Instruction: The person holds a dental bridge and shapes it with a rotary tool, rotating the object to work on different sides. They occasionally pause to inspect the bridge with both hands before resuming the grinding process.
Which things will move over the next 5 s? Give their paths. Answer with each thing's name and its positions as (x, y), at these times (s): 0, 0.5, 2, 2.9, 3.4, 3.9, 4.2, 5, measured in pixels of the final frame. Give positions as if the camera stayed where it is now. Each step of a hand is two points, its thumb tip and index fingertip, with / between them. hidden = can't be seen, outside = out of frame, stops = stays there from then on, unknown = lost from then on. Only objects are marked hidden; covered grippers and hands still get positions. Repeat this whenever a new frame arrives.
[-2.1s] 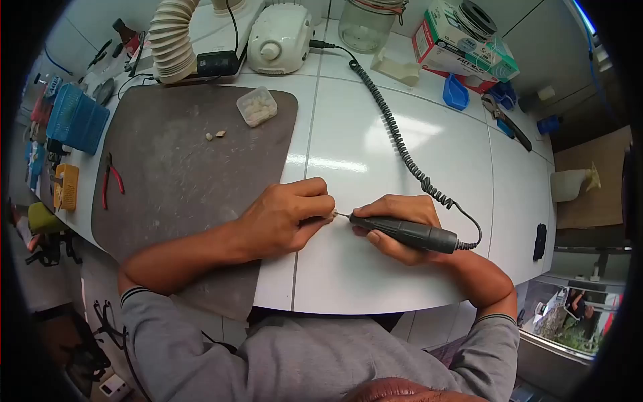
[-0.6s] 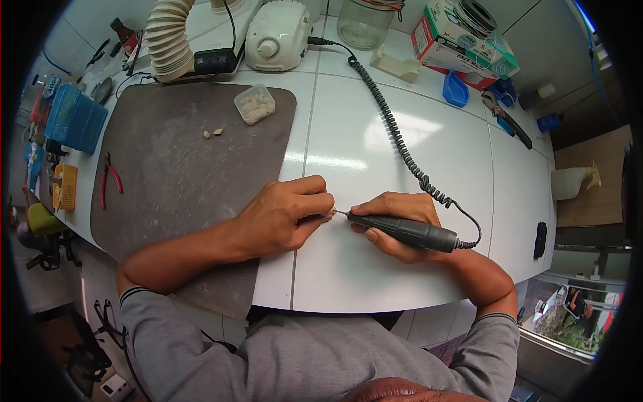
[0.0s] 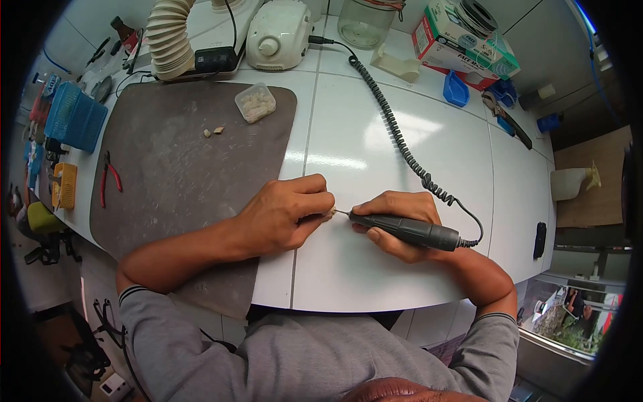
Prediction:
left hand: (326, 220)/(322, 215) (327, 220)/(323, 215) (326, 216)/(322, 206) (327, 216)/(322, 210) (322, 219)/(325, 213) (323, 220)/(326, 212) (322, 220)/(325, 213) (323, 209)/(327, 198)

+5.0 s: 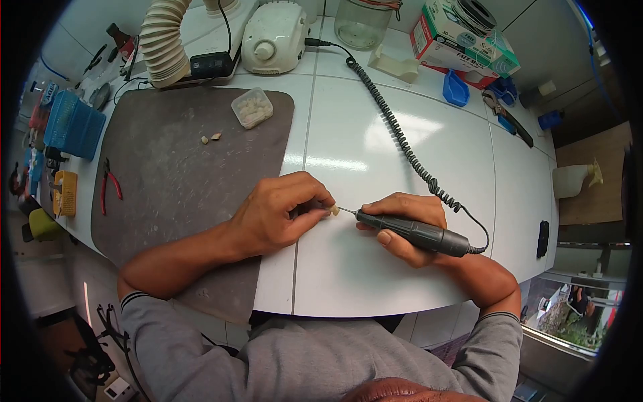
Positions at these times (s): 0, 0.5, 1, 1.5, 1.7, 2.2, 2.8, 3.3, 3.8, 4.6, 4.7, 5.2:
dark gray rotary tool handpiece: (415, 233) (408, 237) (409, 237) (410, 237) (410, 236) (409, 238) (417, 233) (409, 243) stops
left hand: (322, 215)/(326, 204) (321, 220)/(323, 209) (322, 221)/(324, 211) (324, 218)/(321, 209) (322, 218)/(319, 210) (322, 219)/(319, 209) (323, 214)/(335, 199) (321, 219)/(331, 208) (322, 220)/(330, 212) (323, 223)/(331, 215) stops
right hand: (380, 235)/(367, 209) (372, 238)/(360, 213) (371, 238)/(359, 216) (372, 235)/(361, 212) (373, 238)/(362, 212) (371, 239)/(360, 216) (382, 236)/(369, 208) (372, 246)/(360, 219) stops

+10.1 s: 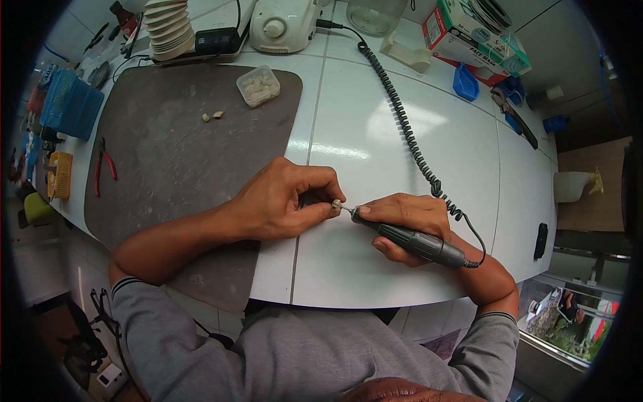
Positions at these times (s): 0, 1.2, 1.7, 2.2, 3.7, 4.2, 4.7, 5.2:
dark gray rotary tool handpiece: (410, 239) (425, 217) (430, 203) (428, 218) (432, 208) (436, 200) (432, 204) (435, 214)
small ivory dental bridge: (337, 204) (335, 201) (334, 199) (337, 201) (336, 197) (336, 191) (337, 191) (340, 202)
left hand: (329, 211)/(333, 204) (328, 207)/(335, 200) (325, 203)/(333, 194) (330, 207)/(336, 199) (327, 203)/(335, 193) (333, 200)/(336, 185) (331, 199)/(335, 185) (335, 209)/(339, 195)
right hand: (374, 240)/(364, 211) (392, 223)/(378, 192) (408, 209)/(384, 183) (395, 229)/(377, 199) (404, 216)/(385, 186) (412, 203)/(387, 175) (405, 207)/(383, 184) (406, 219)/(383, 200)

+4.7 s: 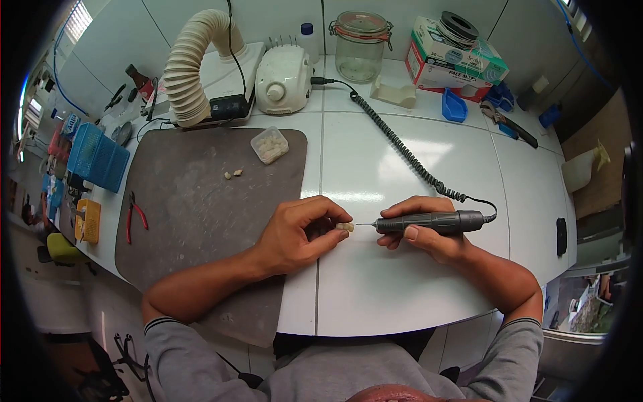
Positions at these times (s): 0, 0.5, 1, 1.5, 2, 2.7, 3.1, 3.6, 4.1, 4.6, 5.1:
dark gray rotary tool handpiece: (431, 224) (434, 232) (434, 232) (430, 236) (430, 230) (427, 234) stops
small ivory dental bridge: (346, 227) (350, 236) (358, 256) (360, 260) (359, 261) stops
left hand: (341, 234)/(344, 223) (346, 242)/(348, 231) (341, 258)/(356, 250) (345, 261)/(356, 255) (345, 264)/(353, 258) (346, 264)/(355, 259) (343, 264)/(352, 257) (343, 265)/(350, 259) (343, 265)/(354, 261) stops
right hand: (406, 231)/(385, 215) (408, 241)/(387, 229) (407, 242)/(390, 243) (401, 248)/(387, 247) stops

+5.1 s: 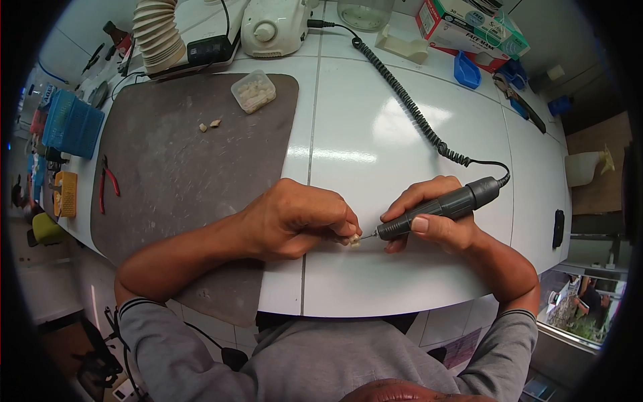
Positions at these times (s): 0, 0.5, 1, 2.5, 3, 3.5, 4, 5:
dark gray rotary tool handpiece: (439, 209) (439, 209) (438, 210) (438, 213) (438, 215) (437, 214) (439, 210) (451, 194)
right hand: (413, 224)/(387, 217) (414, 224)/(386, 217) (410, 226)/(384, 219) (410, 232)/(385, 221) (408, 236)/(382, 224) (408, 237)/(384, 223) (412, 232)/(386, 222) (443, 202)/(401, 193)

